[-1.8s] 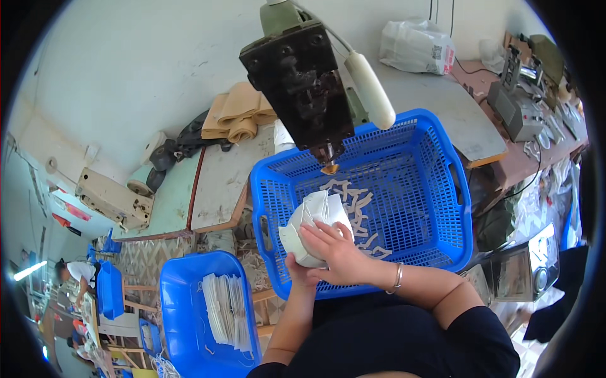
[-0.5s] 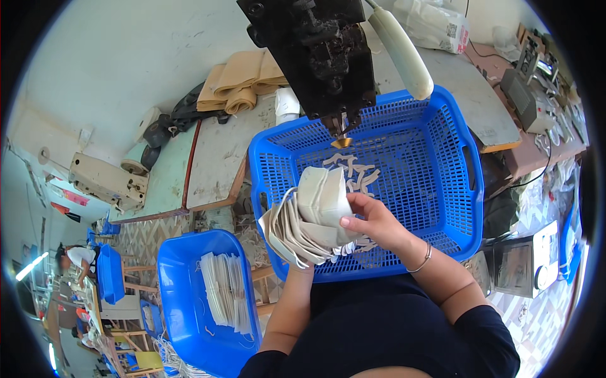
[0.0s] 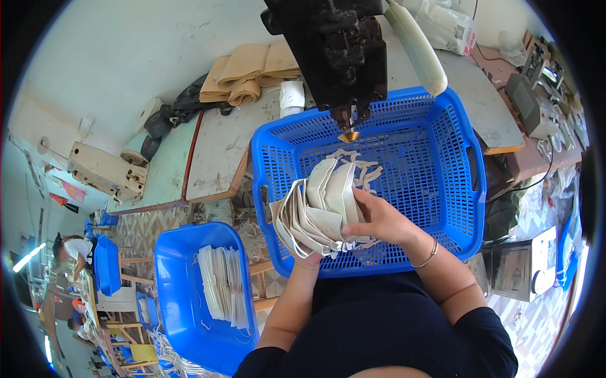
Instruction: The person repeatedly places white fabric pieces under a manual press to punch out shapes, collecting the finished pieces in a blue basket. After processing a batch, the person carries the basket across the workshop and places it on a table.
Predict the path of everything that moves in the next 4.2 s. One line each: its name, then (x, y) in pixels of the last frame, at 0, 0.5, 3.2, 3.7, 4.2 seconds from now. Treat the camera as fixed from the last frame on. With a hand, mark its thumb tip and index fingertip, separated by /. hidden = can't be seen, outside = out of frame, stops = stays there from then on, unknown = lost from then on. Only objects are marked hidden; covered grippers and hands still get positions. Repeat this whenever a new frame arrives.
stack of white fabric pieces: (314, 210) (313, 208) (302, 217) (291, 218) (248, 211)
right hand: (344, 232)/(340, 195) (341, 223)/(338, 198) (347, 223)/(327, 189) (340, 234)/(325, 193) (306, 249)/(291, 187)

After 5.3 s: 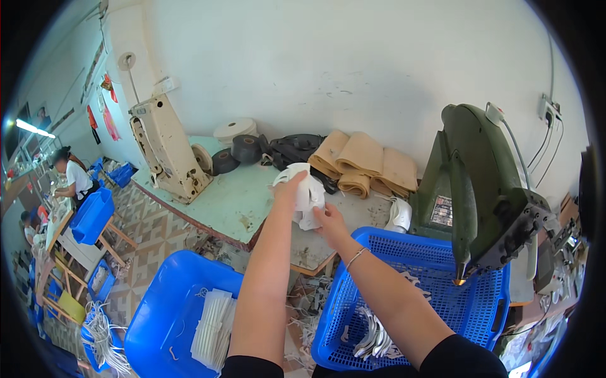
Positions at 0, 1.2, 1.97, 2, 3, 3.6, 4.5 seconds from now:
stack of white fabric pieces: (303, 195) (323, 193) stops
stack of white fabric pieces: (375, 335) (375, 325) (424, 347) (428, 347) (433, 325) (419, 335) (446, 342)
left hand: (301, 172)/(295, 180) (383, 342)/(348, 317) (397, 361)/(407, 319) (399, 363)/(409, 322) (422, 357)/(412, 325) (391, 356)/(392, 344) (427, 304)/(431, 300)
right hand: (315, 207)/(319, 204) (383, 332)/(388, 322) (434, 293)/(436, 292) (437, 292)/(439, 292) (427, 318)/(419, 311) (427, 321)/(423, 315) (434, 317)/(429, 312)

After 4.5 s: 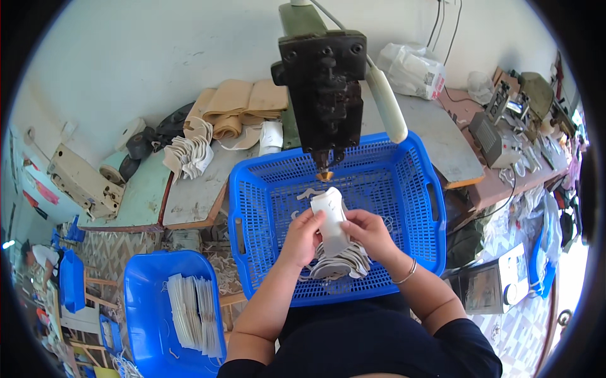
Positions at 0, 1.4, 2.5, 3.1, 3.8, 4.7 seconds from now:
single white fabric piece: (330, 217) (337, 193) (316, 191) (315, 189) (331, 191) (346, 190)
left hand: (322, 212)/(332, 207) (326, 185)/(325, 190) (301, 187)/(303, 188) (308, 188)/(305, 185) (320, 198)/(319, 195) (321, 225)/(328, 220)
right hand: (344, 224)/(339, 220) (352, 202)/(346, 199) (328, 205)/(324, 198) (331, 206)/(328, 197) (352, 194)/(346, 186) (367, 201)/(362, 194)

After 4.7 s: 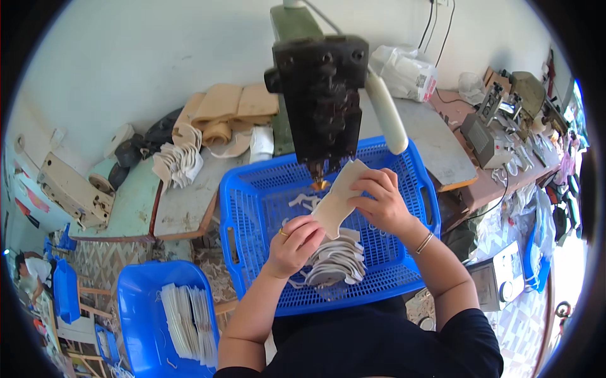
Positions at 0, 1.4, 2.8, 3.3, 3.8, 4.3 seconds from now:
single white fabric piece: (339, 198) (315, 197) (329, 203) (331, 201) (308, 209) (330, 204)
left hand: (315, 234)/(322, 230) (313, 196)/(303, 192) (319, 194)/(317, 196) (313, 196)/(314, 197) (293, 204)/(295, 203) (321, 191)/(315, 195)
right hand: (360, 208)/(355, 202) (321, 203)/(311, 202) (343, 203)/(336, 203) (342, 189)/(338, 193) (322, 207)/(320, 206) (337, 212)/(338, 213)

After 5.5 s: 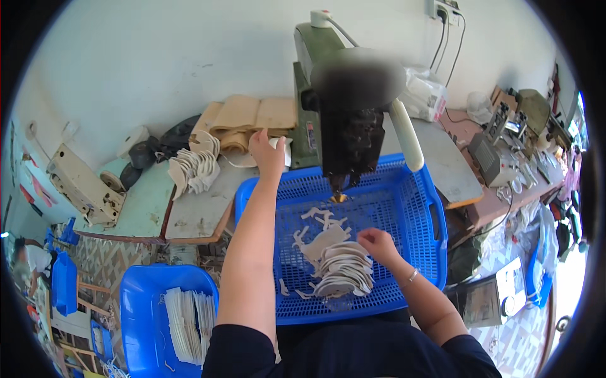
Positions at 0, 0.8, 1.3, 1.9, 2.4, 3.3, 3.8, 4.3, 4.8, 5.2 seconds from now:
single white fabric piece: hidden (338, 227) (347, 215) (332, 215) (331, 221) (346, 212) (351, 198) (331, 220) (331, 214) (334, 214)
left hand: (279, 140)/(268, 135) (334, 230)/(335, 227) (340, 213)/(339, 221) (320, 211)/(324, 211) (325, 214)/(324, 213) (332, 212)/(333, 212) (336, 214)/(338, 212) (311, 221)/(302, 212) (331, 206)/(320, 204) (330, 210)/(321, 209)
right hand: (358, 241)/(360, 237) (361, 222)/(352, 221) (359, 217)/(352, 219) (341, 217)/(337, 219) (339, 226)/(339, 222) (360, 218)/(358, 209) (363, 201)/(357, 182) (352, 225)/(351, 220) (341, 220)/(343, 216) (344, 217)/(340, 214)

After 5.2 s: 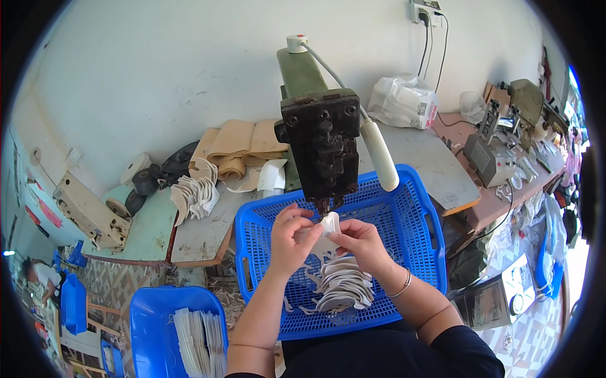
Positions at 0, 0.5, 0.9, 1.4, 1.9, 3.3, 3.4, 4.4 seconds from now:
stack of white fabric pieces: (345, 284) (345, 284) (345, 284) (345, 284) (345, 284) (345, 284) (345, 284) (199, 363)
blue perforated plastic basket: (340, 254) (340, 254) (340, 254) (340, 254) (340, 254) (336, 261) (331, 262) (168, 363)
single white fabric piece: (325, 232) (332, 230) (339, 231) (339, 226) (319, 238) hidden hidden hidden
left hand: (321, 229)/(312, 229) (324, 228)/(322, 230) (332, 230)/(329, 231) (329, 229)/(330, 233) (311, 244)/(310, 240) (264, 341)/(252, 320) (265, 345)/(253, 324) outside
right hand: (334, 234)/(331, 232) (334, 239)/(330, 235) (353, 230)/(348, 230) (350, 220)/(347, 219) (332, 235)/(331, 234) (467, 197)/(463, 192) (475, 195)/(470, 191) (402, 182)/(401, 184)

